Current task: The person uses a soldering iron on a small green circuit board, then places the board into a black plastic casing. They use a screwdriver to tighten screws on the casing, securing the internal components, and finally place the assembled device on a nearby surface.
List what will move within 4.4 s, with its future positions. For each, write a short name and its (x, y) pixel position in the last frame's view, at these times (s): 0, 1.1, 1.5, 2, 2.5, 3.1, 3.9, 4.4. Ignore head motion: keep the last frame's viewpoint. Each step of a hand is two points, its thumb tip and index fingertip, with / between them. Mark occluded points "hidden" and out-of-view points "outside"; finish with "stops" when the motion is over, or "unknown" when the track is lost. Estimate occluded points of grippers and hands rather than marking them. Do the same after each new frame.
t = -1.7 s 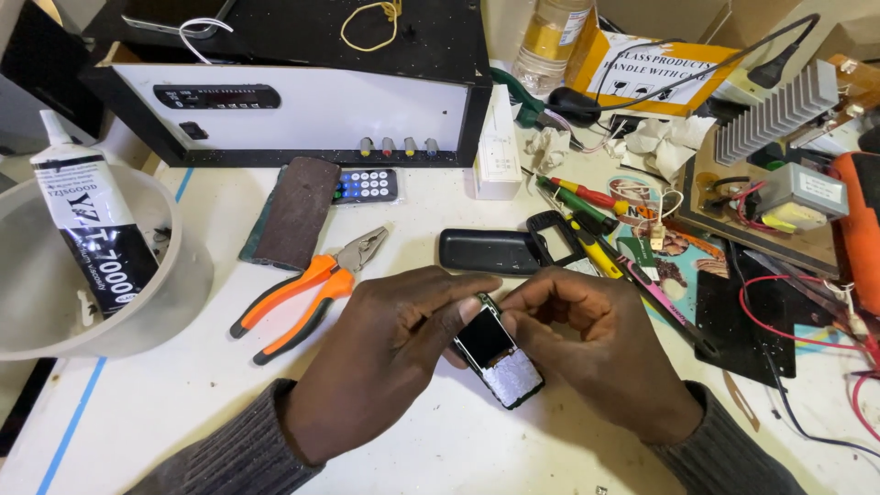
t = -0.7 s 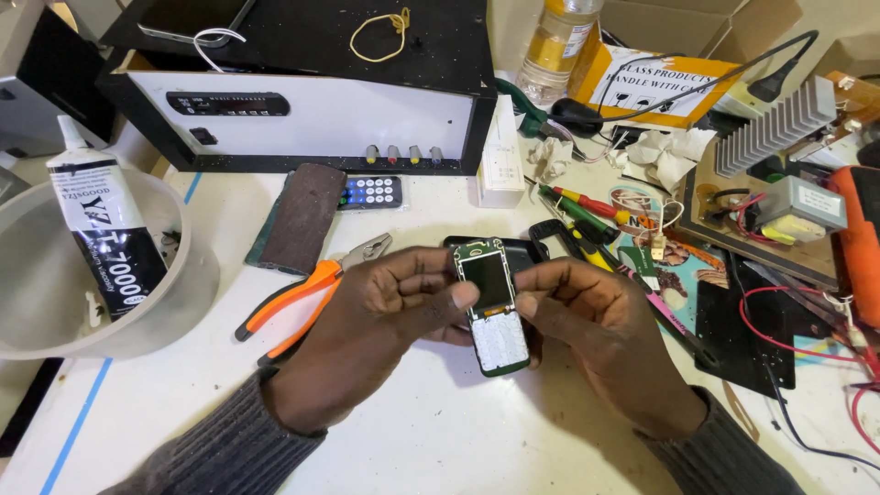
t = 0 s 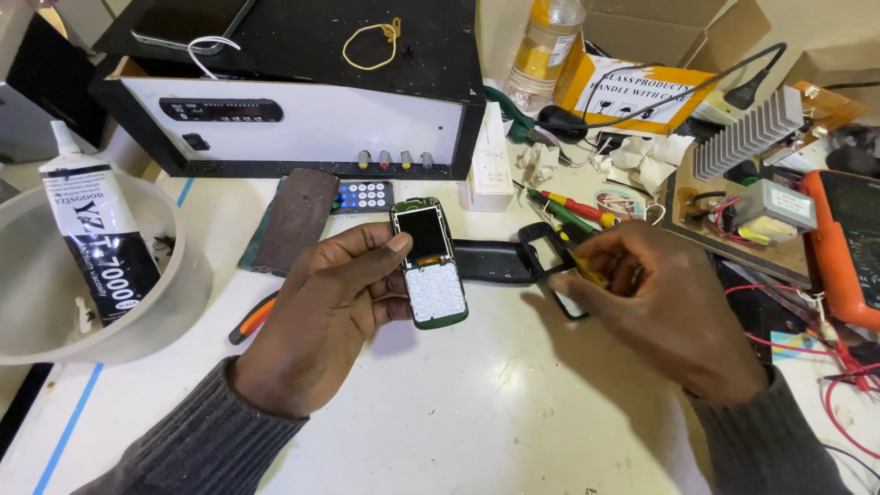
phone body with green circuit board: (429, 263) (460, 294) (442, 284) (453, 274) (461, 272) (463, 278) (504, 309) (516, 294)
black phone front casing: (554, 269) (593, 222) (545, 245) (488, 256) (473, 266) (471, 270) hidden hidden
left hand: (406, 240)/(409, 254) (464, 312)/(464, 263) (412, 244)/(460, 243) (441, 258)/(473, 232) (460, 278)/(476, 245) (453, 272)/(445, 230) (486, 306)/(488, 269) (501, 330)/(511, 322)
right hand: (557, 281)/(575, 265) (613, 247)/(598, 222) (536, 291)/(513, 236) (482, 318)/(495, 243) (462, 332)/(482, 237) (482, 315)/(467, 261) (515, 282)/(515, 272) (546, 250)/(523, 254)

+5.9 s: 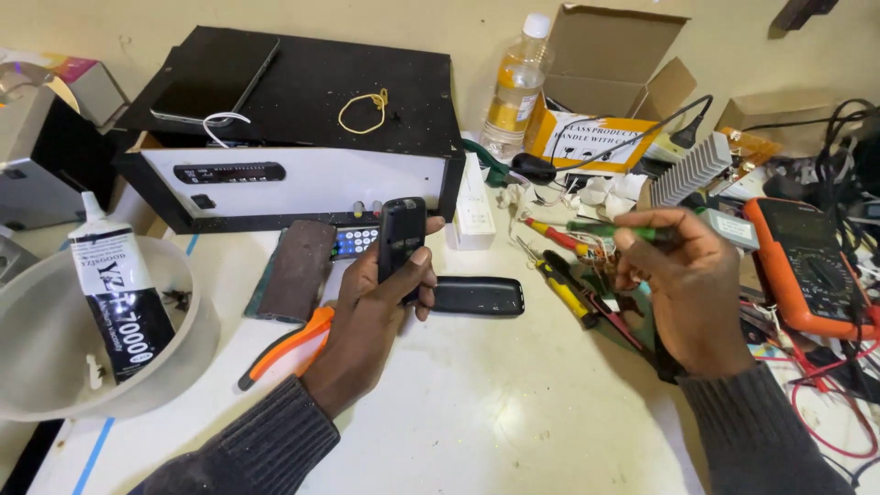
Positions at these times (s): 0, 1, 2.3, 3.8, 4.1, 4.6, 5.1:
phone body with green circuit board: (403, 247) (385, 278) (402, 281) (422, 293) (413, 280) (390, 277) (392, 277)
green screwdriver: (619, 231) (529, 311) (552, 288) (507, 279) stops
red and yellow screwdriver: (557, 237) (557, 237) (557, 237) (557, 229) (623, 237) (506, 312) (505, 312)
left hand: (429, 256)/(440, 223) (424, 281)/(426, 272) (444, 317)/(439, 291) (447, 322)/(457, 292) (438, 305)/(447, 278) (428, 289)/(430, 271) (430, 292)/(431, 272)
right hand: (618, 241)/(618, 227) (548, 289)/(549, 299) (574, 271)/(577, 280) (567, 240)/(582, 241) (612, 241)/(618, 233) (498, 310)/(500, 315) (498, 308)/(501, 312)

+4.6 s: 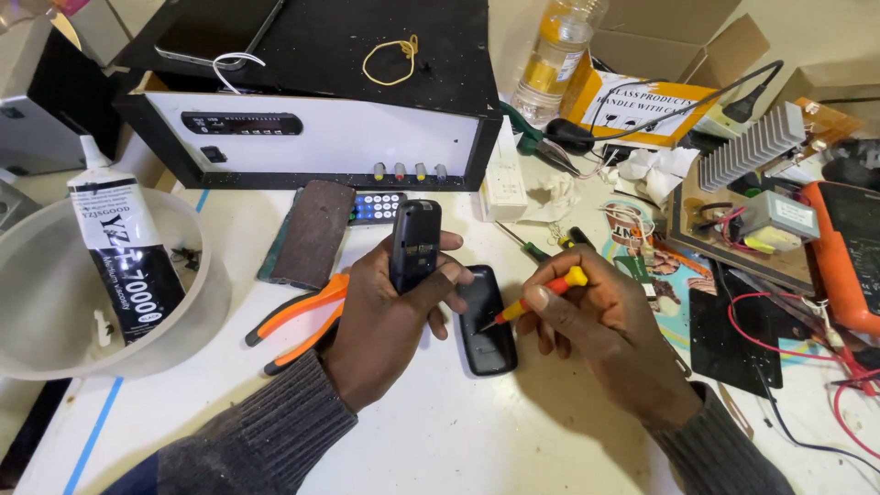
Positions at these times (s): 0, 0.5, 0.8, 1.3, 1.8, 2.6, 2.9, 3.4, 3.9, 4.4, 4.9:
phone body with green circuit board: (415, 247) (417, 248) (416, 247) (423, 253) (427, 260) (410, 247) (411, 250) (420, 253) (488, 316) (493, 330) (497, 363)
red and yellow screwdriver: (542, 294) (542, 294) (597, 268) (626, 244) stops
yellow and black screwdriver: (565, 241) (565, 241) (565, 241) (565, 241) (620, 252) (491, 330) (514, 316) (489, 344) (554, 304) (539, 322) (563, 316)
left hand: (457, 264)/(458, 244) (459, 267)/(460, 245) (458, 268)/(460, 247) (465, 276)/(467, 255) (463, 276)/(469, 265) (453, 273)/(456, 248) (455, 270)/(453, 245) (458, 275)/(460, 247) (521, 333)/(514, 246) (524, 358)/(505, 253) (533, 357)/(543, 291)
right hand: (533, 291)/(533, 296) (532, 288)/(534, 293) (569, 270)/(582, 258) (623, 247)/(627, 230) (610, 257)/(621, 253) (516, 337)/(486, 324) (524, 333)/(494, 319) (511, 343)/(484, 331) (533, 293)/(530, 287) (535, 301)/(527, 289) (528, 311)/(523, 298)

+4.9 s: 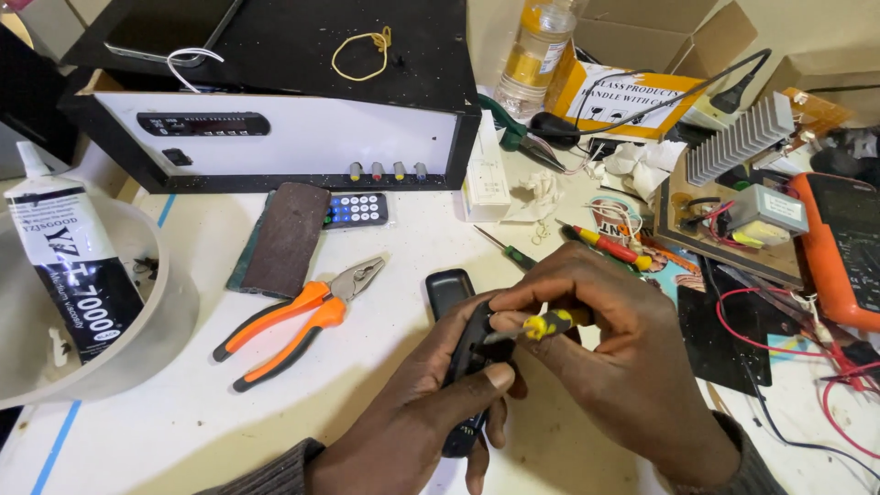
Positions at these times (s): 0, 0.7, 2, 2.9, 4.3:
phone body with green circuit board: (474, 374) (426, 352) (411, 292) (388, 273) (406, 281)
yellow and black screwdriver: (540, 326) (539, 292) (541, 289) (478, 263) (482, 269)
left hand: (511, 369)/(523, 296) (417, 282)/(473, 286) (431, 295)/(425, 219) (402, 274)/(400, 212) (426, 287)/(415, 223)
right hand: (506, 319)/(501, 306) (538, 301)/(560, 280) (539, 297)/(538, 275) (500, 274)/(492, 263) (513, 276)/(494, 257)

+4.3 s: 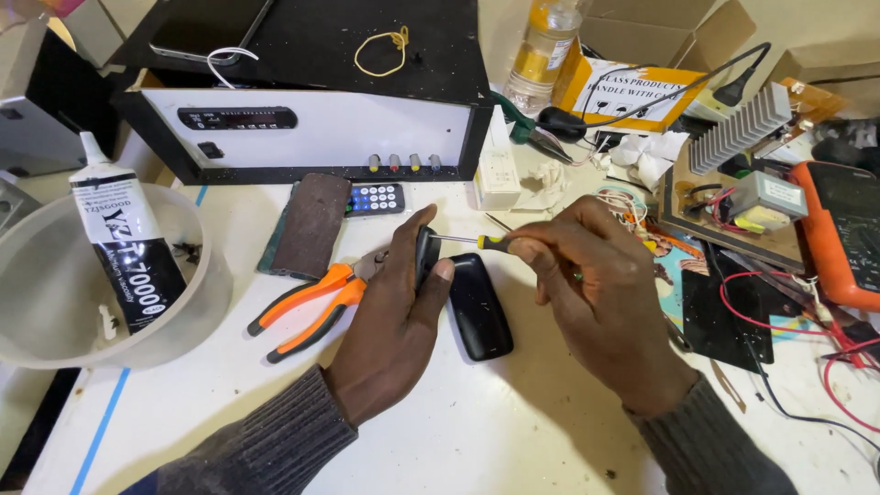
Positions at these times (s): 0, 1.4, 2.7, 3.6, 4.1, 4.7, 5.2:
phone body with green circuit board: (426, 257) (394, 242) (474, 315) (466, 306) (468, 306) (465, 305) (451, 297)
yellow and black screwdriver: (498, 243) (473, 307) (549, 248) (499, 293) (481, 313) (539, 256) (564, 252)
left hand: (446, 261)/(433, 205) (407, 209)/(405, 206) (495, 321)/(514, 267) (498, 365)/(520, 259) (500, 364)/(510, 294) (485, 338)/(504, 261) (439, 273)/(483, 264)
right hand: (526, 249)/(508, 233) (499, 321)/(478, 300) (526, 264)/(526, 272) (511, 295)/(491, 283) (511, 308)/(485, 291) (517, 273)/(502, 256) (553, 265)/(568, 239)

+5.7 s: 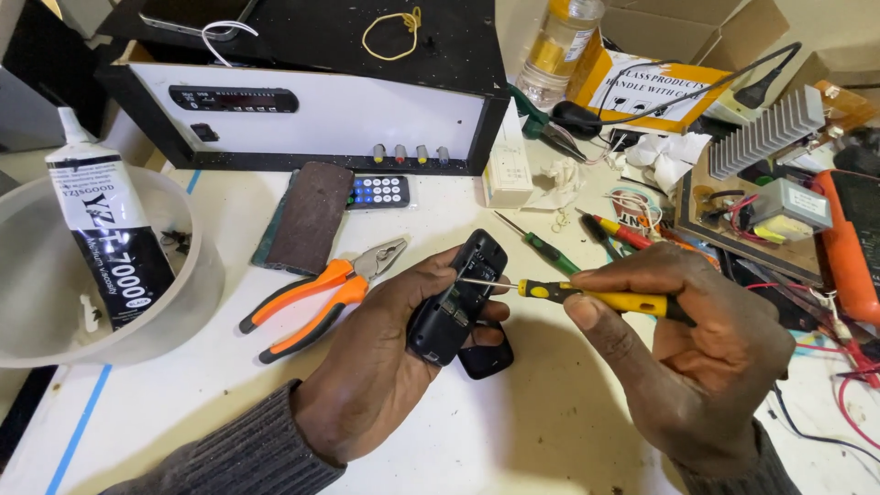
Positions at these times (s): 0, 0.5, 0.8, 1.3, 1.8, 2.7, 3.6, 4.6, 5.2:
phone body with green circuit board: (457, 297) (458, 297) (456, 297) (453, 291) (448, 281) (436, 253) (419, 257) stops
yellow and black screwdriver: (584, 296) (582, 294) (581, 295) (581, 294) (570, 290) (551, 275) (529, 289) (526, 285) (521, 286)
left hand: (447, 272)/(494, 251) (449, 274)/(493, 252) (446, 273)/(491, 251) (442, 292)/(486, 237) (439, 289)/(474, 226) (439, 267)/(430, 191) (438, 286)/(420, 189) (435, 289)/(410, 189) (433, 291)/(410, 189)
right hand: (576, 293)/(590, 277) (572, 295)/(586, 277) (569, 295)/(583, 278) (569, 300)/(578, 286) (571, 285)/(582, 278) (559, 283)/(557, 269) (537, 281)/(533, 288) (528, 297)/(510, 270) (529, 296)/(515, 271)

